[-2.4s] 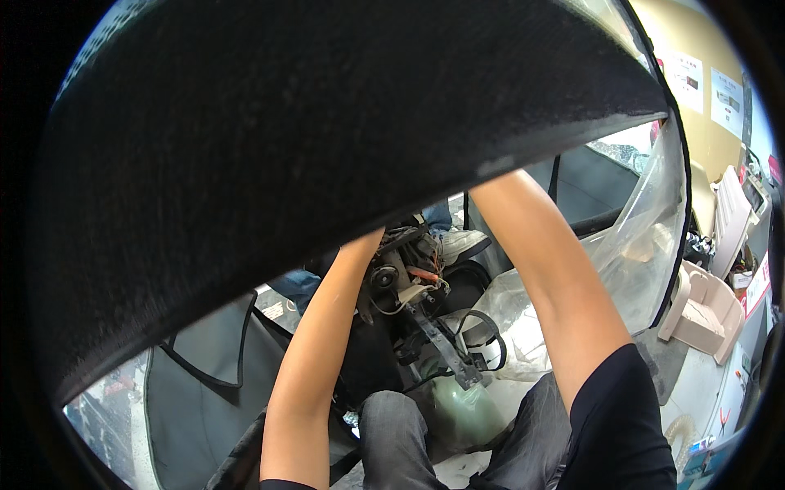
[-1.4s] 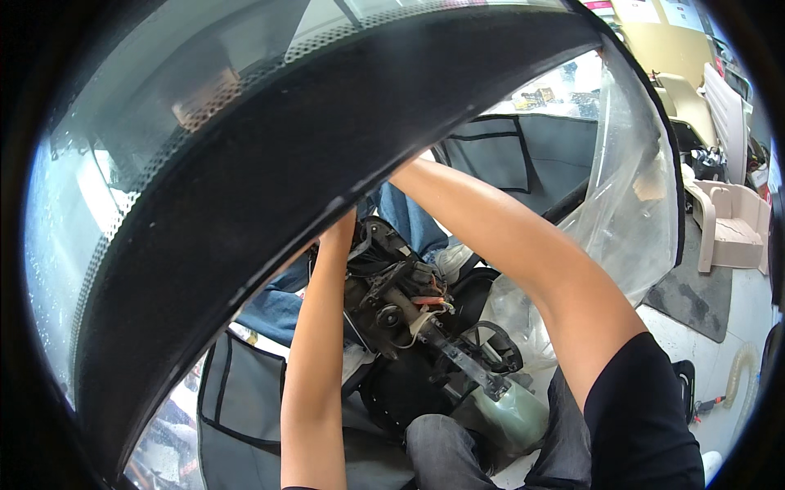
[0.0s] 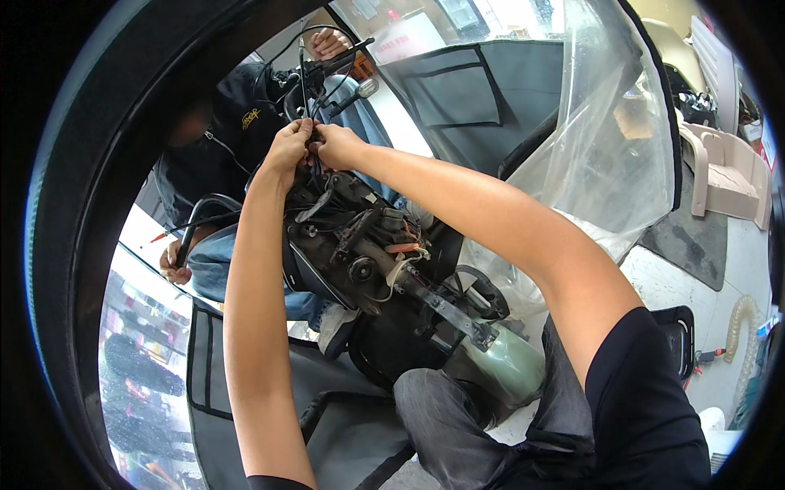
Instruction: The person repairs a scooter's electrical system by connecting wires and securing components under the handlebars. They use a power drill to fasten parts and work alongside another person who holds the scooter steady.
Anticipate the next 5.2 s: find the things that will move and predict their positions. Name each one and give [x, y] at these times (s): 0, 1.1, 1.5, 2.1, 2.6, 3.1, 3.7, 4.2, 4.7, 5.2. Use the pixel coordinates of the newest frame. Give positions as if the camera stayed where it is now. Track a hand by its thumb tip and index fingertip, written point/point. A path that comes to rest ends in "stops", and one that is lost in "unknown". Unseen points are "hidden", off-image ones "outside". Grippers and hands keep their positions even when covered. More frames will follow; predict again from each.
black spiral cable wrap: [312, 132] [315, 137] [320, 143] [319, 140] [321, 141] [321, 141] [326, 141] [325, 142] [315, 146] [317, 144]
thin black cable: [321, 103] [323, 110] [324, 111] [327, 106] [332, 105] [332, 104] [333, 108] stops
left hand: [310, 118]/[320, 126] [304, 124]/[311, 126] [316, 132]/[310, 138] [317, 124]/[314, 133] [315, 128]/[302, 127] [310, 122]/[300, 127] [325, 125]/[317, 131] [317, 126]/[299, 128] [318, 131]/[301, 127] [315, 133]/[307, 133]

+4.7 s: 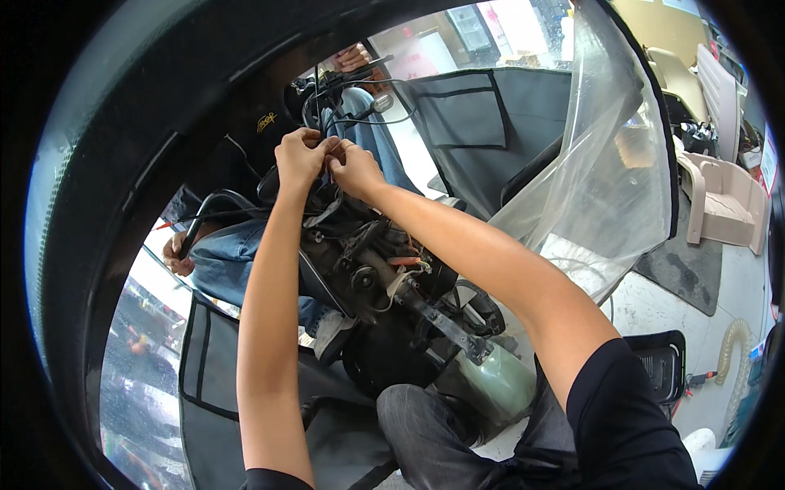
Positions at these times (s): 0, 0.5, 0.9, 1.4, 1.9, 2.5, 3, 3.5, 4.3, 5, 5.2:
thin black cable: [351, 121] [352, 122] [355, 123] [347, 123] [352, 124] [355, 124] [364, 123] [363, 126] [362, 130] [366, 130] [369, 136]
left hand: [333, 140]/[316, 134] [330, 142]/[322, 140] [334, 143]/[320, 142] [328, 142]/[318, 138] [328, 137]/[318, 140] [324, 146]/[317, 148] [339, 146]/[316, 140] [327, 150]/[322, 143] [337, 159]/[328, 155] [322, 155]/[321, 161] [314, 147]/[317, 141]
right hand: [331, 157]/[336, 157] [330, 157]/[336, 158] [324, 160]/[333, 141] [323, 167]/[339, 148] stops

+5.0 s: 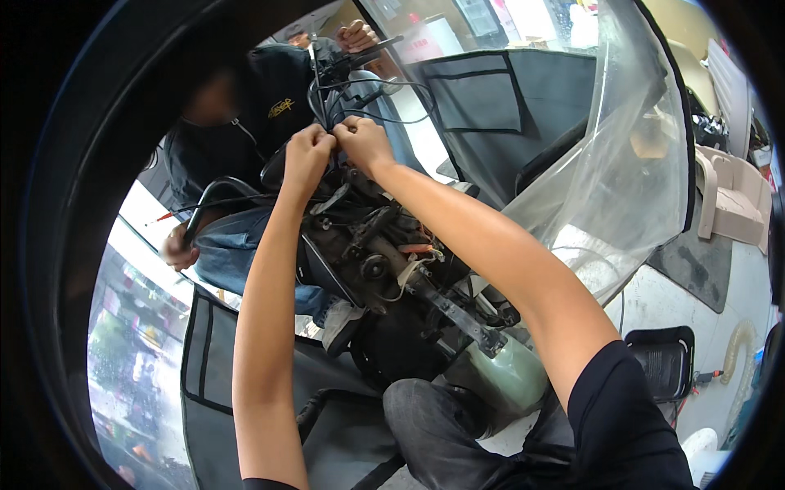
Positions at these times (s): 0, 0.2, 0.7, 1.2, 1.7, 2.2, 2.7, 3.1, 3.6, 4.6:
black spiral cable wrap: [334, 135] [324, 142] [336, 141] [339, 145] [337, 137] [338, 138] [340, 143] [344, 142] [341, 149] [341, 132]
thin black cable: [370, 116] [373, 123] [376, 120] [375, 124] [377, 125] [381, 117] [378, 132] [381, 126] stops
left hand: [325, 143]/[324, 150] [316, 135]/[319, 129] [332, 132]/[333, 129] [335, 131]/[322, 142] [332, 129]/[324, 134] [333, 130]/[333, 124] [336, 134]/[329, 132] [347, 134]/[339, 128] [349, 140]/[328, 143] [326, 142]/[329, 121]
right hand: [332, 132]/[333, 135] [332, 133]/[337, 137] [339, 130]/[338, 137] [334, 140]/[331, 142] [339, 139]/[340, 130] [341, 131]/[343, 129] [335, 150]/[334, 146] [344, 134]/[344, 140] [343, 156]/[334, 147] [337, 137]/[342, 139]

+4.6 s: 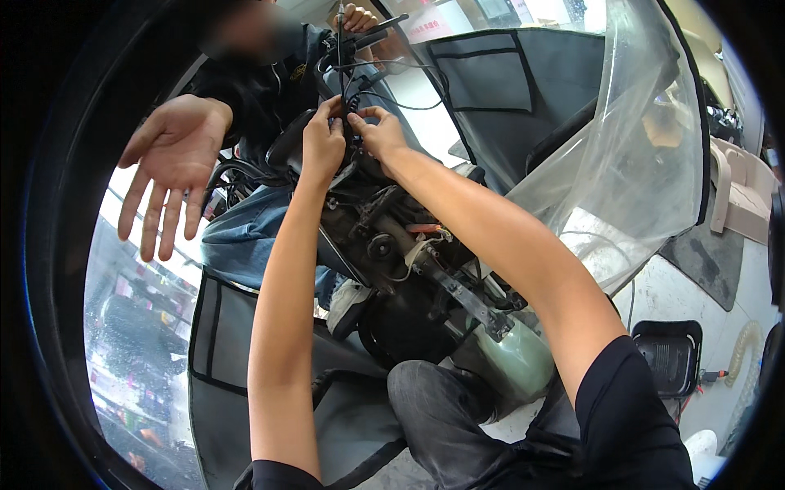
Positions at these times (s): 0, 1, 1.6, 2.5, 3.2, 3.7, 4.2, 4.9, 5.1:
black spiral cable wrap: [352, 108] hidden hidden [327, 142] [308, 139] [306, 156] [332, 174] [356, 154] [348, 146]
thin black cable: [392, 100] hidden [394, 120] [394, 120] [394, 120] [394, 120] [394, 120] hidden hidden
left hand: [336, 118]/[339, 97] [348, 130]/[338, 139] [376, 141]/[365, 145] [317, 124]/[323, 136] [294, 115]/[304, 132] [319, 139]/[309, 147] [348, 161]/[352, 164] [357, 154]/[344, 122] [358, 150]/[352, 128]
right hand: [347, 113]/[353, 116] [363, 129]/[365, 140] [618, 84]/[551, 25] [512, 210]/[467, 218] [482, 219]/[465, 231] [480, 217]/[465, 230] [469, 207]/[455, 216] [364, 137]/[371, 136] [360, 142]/[365, 137]

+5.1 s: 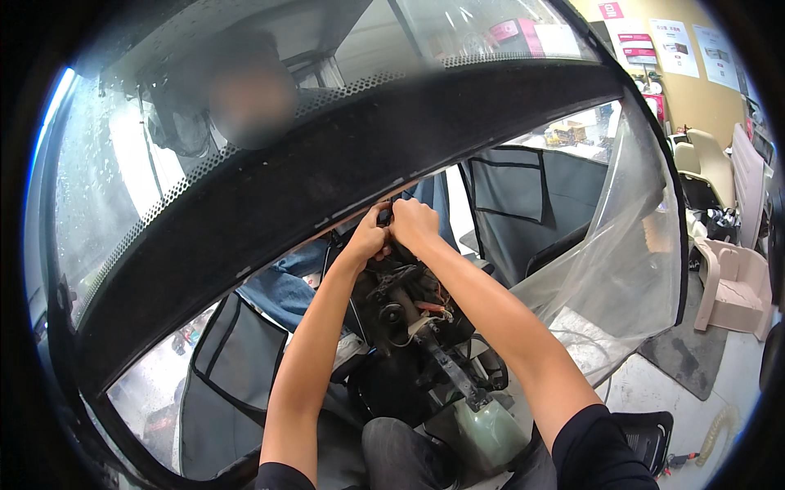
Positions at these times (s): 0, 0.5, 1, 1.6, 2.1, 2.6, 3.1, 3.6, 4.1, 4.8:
black spiral cable wrap: [385, 220] [391, 214] [397, 239] [397, 315] [413, 373] [430, 411] hidden hidden hidden hidden
left hand: [393, 227]/[391, 206] [395, 219]/[393, 204] [402, 238]/[396, 229] [395, 312]/[394, 306] [408, 360]/[427, 364] [431, 388]/[440, 392] [440, 398]/[423, 415] outside/[454, 486] outside outside
right hand: [396, 220]/[401, 216] [408, 208]/[416, 205] [423, 234]/[423, 226] [432, 294]/[421, 286] [480, 379]/[471, 377] [463, 409]/[458, 404] [433, 464]/[438, 461] outside outside outside

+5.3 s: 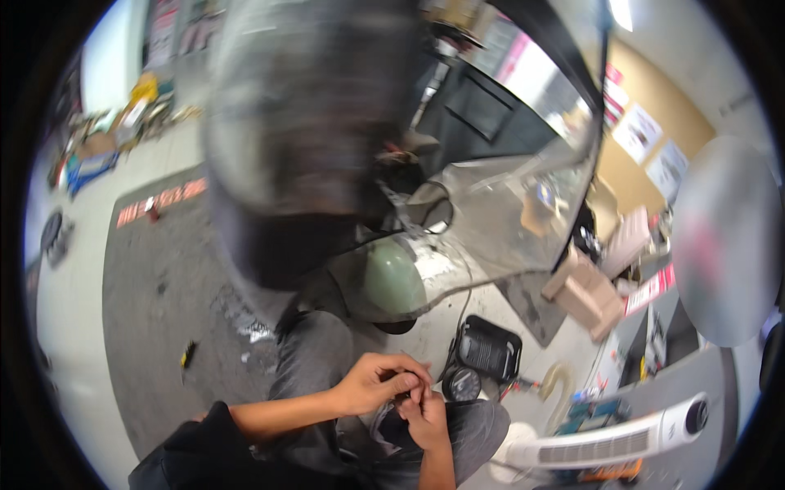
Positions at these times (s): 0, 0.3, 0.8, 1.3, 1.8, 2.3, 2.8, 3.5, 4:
thin black cable: hidden hidden hidden hidden hidden hidden [409, 95] [401, 121] [418, 126]
left hand: [416, 379]/[424, 383] [246, 376]/[263, 388] [213, 385]/[210, 386] [272, 370]/[273, 378] [336, 376]/[338, 361] [348, 318]/[356, 313] [428, 237]/[422, 234] [383, 193]/[383, 188] [402, 149]/[406, 153]
right hand: [397, 398]/[399, 399] [445, 405]/[437, 415] [481, 421]/[468, 426] [369, 312]/[372, 299] [438, 279]/[448, 268] [478, 271]/[489, 267] [398, 115]/[406, 104] [402, 167]/[403, 164] [405, 209]/[402, 193]

